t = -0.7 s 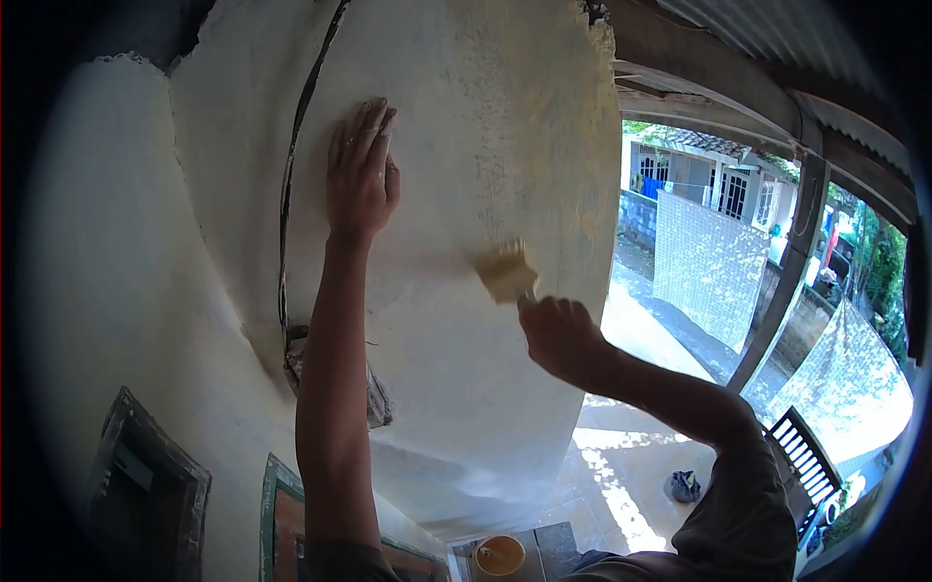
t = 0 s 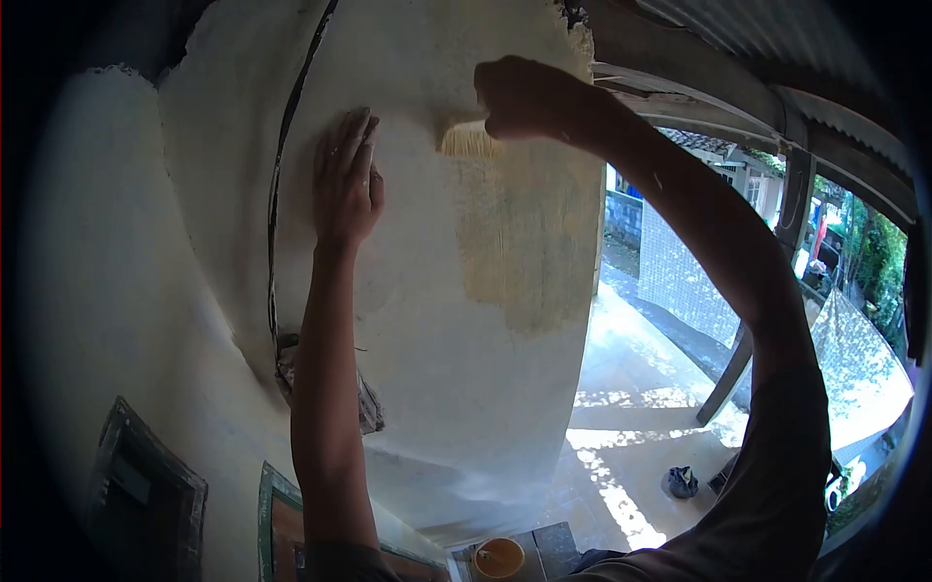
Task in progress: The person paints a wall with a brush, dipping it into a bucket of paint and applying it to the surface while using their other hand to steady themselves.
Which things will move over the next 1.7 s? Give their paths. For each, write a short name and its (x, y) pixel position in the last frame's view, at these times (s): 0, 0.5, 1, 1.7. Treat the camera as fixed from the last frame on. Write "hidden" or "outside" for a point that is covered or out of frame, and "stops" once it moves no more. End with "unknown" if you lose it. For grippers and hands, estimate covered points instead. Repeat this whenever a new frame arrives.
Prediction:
wide paintbrush: (469, 131) hidden hidden (495, 223)

